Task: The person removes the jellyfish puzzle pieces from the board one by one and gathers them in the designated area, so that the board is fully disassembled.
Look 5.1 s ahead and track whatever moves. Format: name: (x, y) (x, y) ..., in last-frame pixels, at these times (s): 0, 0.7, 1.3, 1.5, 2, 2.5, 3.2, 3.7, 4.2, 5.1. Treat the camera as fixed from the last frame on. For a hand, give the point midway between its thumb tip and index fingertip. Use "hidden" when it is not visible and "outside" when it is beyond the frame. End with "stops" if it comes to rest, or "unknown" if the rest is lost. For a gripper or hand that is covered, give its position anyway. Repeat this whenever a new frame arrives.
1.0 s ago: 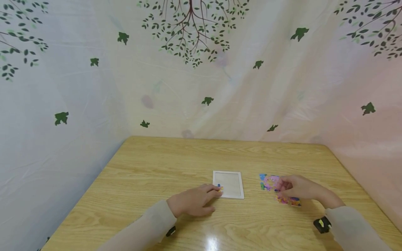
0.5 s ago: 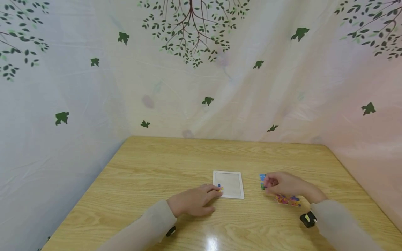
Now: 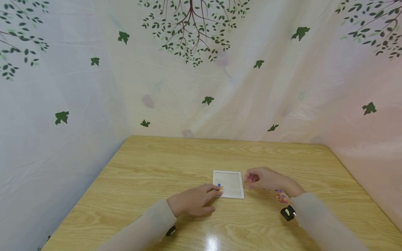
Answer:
colorful orange and blue puzzle piece: (219, 188) (219, 188) (219, 188) (220, 189) (220, 189) (219, 188) (220, 188) (228, 186) (247, 188) (269, 196)
right hand: (247, 185) (224, 188) (222, 189) (222, 189) (222, 189) (222, 189) (221, 185) (228, 182) (246, 183) (266, 191)

